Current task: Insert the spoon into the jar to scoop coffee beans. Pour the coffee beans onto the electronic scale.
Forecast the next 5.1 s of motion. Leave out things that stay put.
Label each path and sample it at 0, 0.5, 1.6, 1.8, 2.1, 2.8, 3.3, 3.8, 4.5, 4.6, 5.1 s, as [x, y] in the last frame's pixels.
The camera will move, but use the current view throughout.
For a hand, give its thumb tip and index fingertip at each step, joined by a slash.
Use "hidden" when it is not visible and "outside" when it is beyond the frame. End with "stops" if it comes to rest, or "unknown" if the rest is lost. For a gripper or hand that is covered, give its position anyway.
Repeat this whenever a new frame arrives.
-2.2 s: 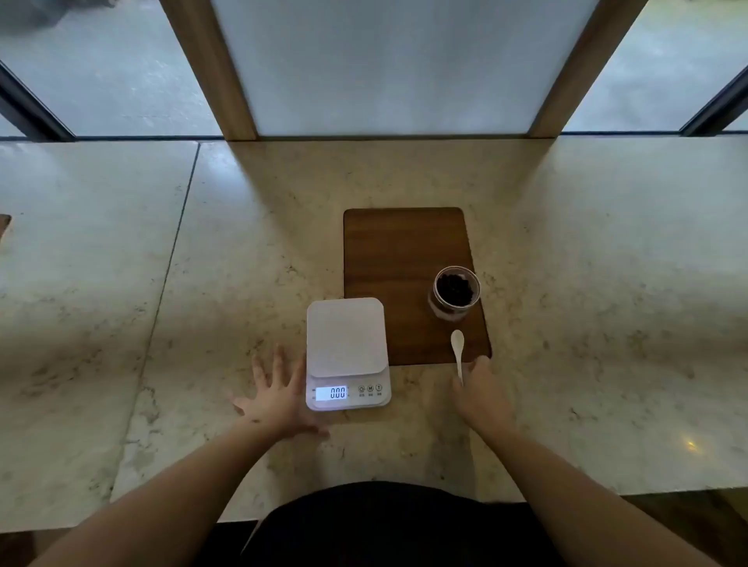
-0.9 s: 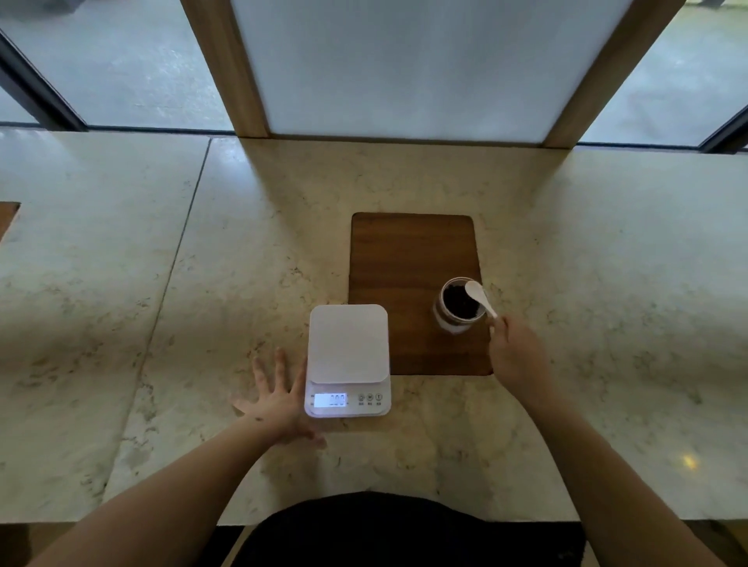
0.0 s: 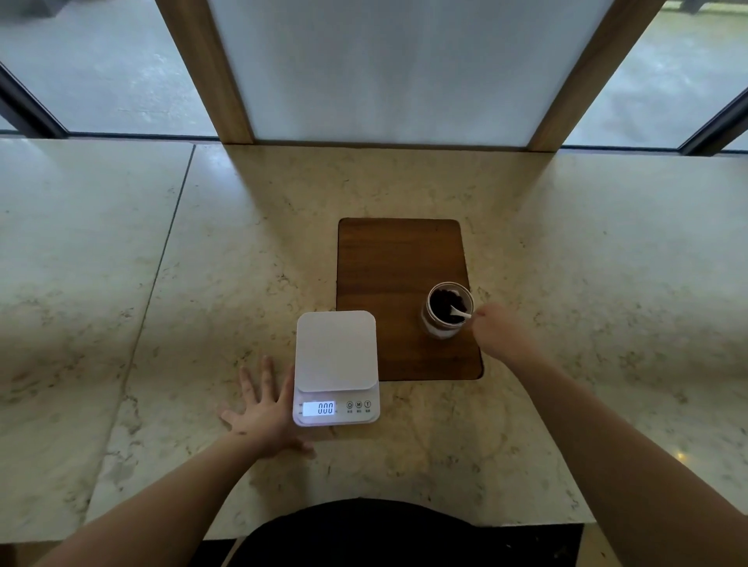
white plastic spoon: [460, 313] [458, 315] [457, 312] [456, 313] [458, 312] [458, 308] [401, 321] [358, 351] [348, 349] [348, 348] [358, 347]
right hand: [481, 319]/[476, 334] [472, 329]/[465, 335] [477, 330]/[465, 337] [478, 331]/[465, 337] [478, 334]/[467, 338] [482, 333]/[474, 337] [432, 340]/[420, 350] [390, 369]/[375, 378] [379, 365]/[377, 371] [380, 372]/[379, 371] [386, 373]/[389, 382]

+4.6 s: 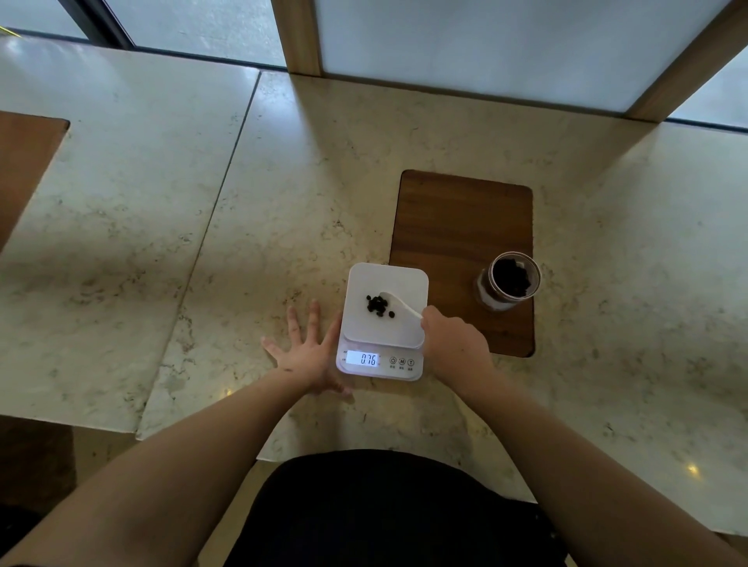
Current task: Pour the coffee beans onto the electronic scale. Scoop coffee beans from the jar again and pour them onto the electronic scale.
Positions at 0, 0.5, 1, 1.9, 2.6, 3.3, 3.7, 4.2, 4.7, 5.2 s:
white plastic spoon: [401, 304] [414, 304] [441, 341] [537, 273] [523, 288] [524, 289] [522, 289] [522, 291] [523, 289] [526, 282]
right hand: [431, 333]/[430, 332] [439, 335]/[441, 344] [466, 365]/[452, 377] [565, 296]/[564, 305] [548, 300]/[530, 308] [542, 300]/[531, 309] [537, 301]/[530, 310] [536, 306]/[530, 311] [541, 312]/[533, 316] [547, 307]/[533, 320]

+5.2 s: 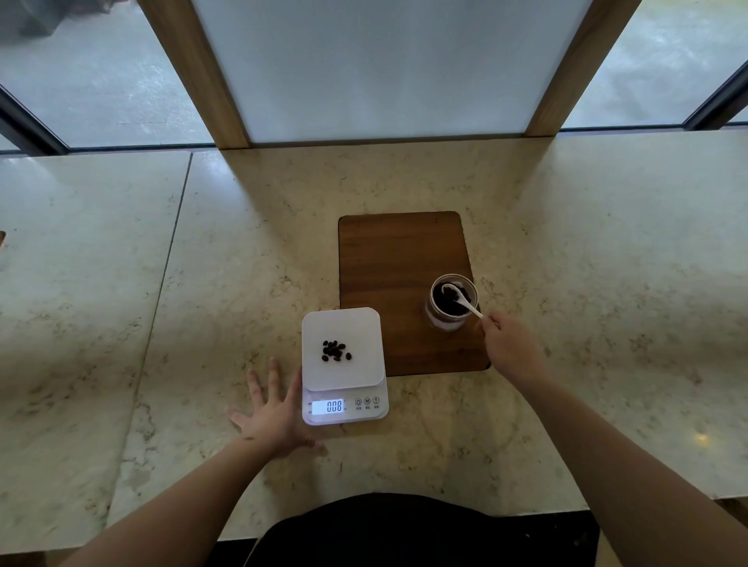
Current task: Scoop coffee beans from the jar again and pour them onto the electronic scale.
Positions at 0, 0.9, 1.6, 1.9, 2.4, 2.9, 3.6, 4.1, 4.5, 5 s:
right hand: [487, 319]/[477, 335] [482, 319]/[471, 331] [480, 323]/[469, 335] [480, 325]/[469, 334] [479, 327]/[469, 334] [482, 324]/[470, 335] [475, 323]/[458, 330] [476, 323]/[459, 329] [476, 324]/[459, 328] [480, 326]/[465, 330]

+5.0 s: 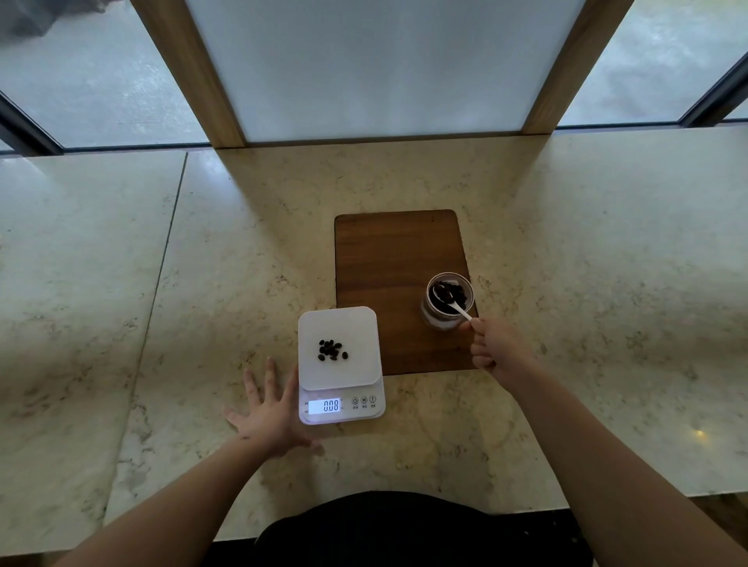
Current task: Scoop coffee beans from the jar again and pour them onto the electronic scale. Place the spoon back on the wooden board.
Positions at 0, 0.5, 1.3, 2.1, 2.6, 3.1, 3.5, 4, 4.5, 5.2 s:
white plastic spoon: [457, 307] [462, 303] [381, 322] [364, 344] [362, 339] [402, 347] [444, 362] [455, 360] [450, 356] [449, 355]
right hand: [476, 325]/[461, 328] [481, 323]/[468, 326] [411, 338]/[395, 348] [388, 358]/[376, 371] [386, 366]/[391, 376] [416, 378]/[412, 394] [453, 392]/[443, 412] [462, 384]/[454, 403] [458, 380]/[449, 397] [454, 385]/[462, 398]

